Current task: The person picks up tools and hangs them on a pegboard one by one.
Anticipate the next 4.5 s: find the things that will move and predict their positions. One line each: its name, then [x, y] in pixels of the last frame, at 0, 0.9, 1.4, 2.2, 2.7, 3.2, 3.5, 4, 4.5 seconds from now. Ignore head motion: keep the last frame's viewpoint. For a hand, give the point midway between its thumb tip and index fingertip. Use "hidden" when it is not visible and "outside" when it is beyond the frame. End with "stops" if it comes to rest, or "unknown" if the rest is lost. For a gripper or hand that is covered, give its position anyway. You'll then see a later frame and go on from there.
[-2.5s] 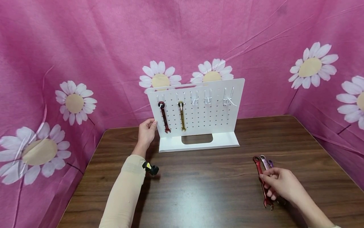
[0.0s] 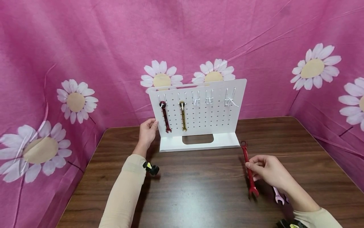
red combination wrench: [249, 168] [233, 154] [224, 148] [212, 138] [205, 134] [201, 128] [199, 125] [198, 124] [198, 119]
right hand: [252, 169] [236, 155] [227, 149] [216, 140] [209, 135] [204, 129] [203, 125] [202, 123] [201, 119]

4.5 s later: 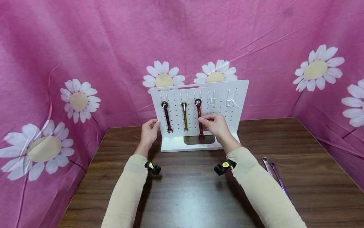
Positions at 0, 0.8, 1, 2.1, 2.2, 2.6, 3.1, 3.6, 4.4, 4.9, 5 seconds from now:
right hand: [203, 119] [211, 121] [215, 123] [245, 143] [249, 146] [261, 158] [274, 173] [279, 183] [279, 186] [276, 181] [274, 180]

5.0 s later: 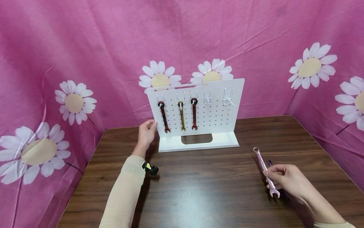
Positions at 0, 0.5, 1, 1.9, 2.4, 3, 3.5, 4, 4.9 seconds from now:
silver combination wrench: [266, 172] [253, 160] [236, 148] [215, 127] [211, 123] [209, 117] [208, 113] stops
right hand: [270, 178] [257, 165] [240, 152] [219, 132] [216, 127] [213, 120] [212, 117] [214, 120] [233, 133]

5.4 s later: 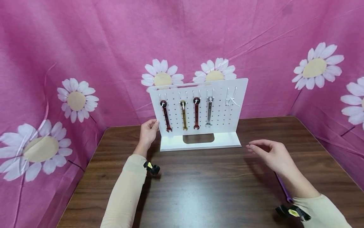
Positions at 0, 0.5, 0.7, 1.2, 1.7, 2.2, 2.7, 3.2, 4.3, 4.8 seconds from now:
purple combination wrench: [280, 181] [280, 181] [280, 181] [280, 181] [280, 181] [281, 183] [276, 174] [263, 156] [244, 124] [237, 120]
right hand: [255, 146] [275, 166] [280, 171] [288, 184] [287, 186] [286, 185] [280, 179] [267, 160] [248, 127] [240, 123]

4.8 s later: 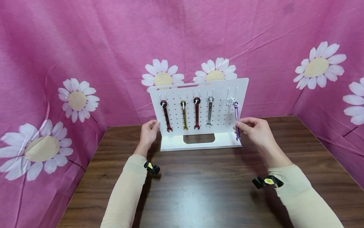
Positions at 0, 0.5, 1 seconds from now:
purple combination wrench: [237, 120] [231, 114] [230, 111]
right hand: [240, 123] [235, 116] [234, 114]

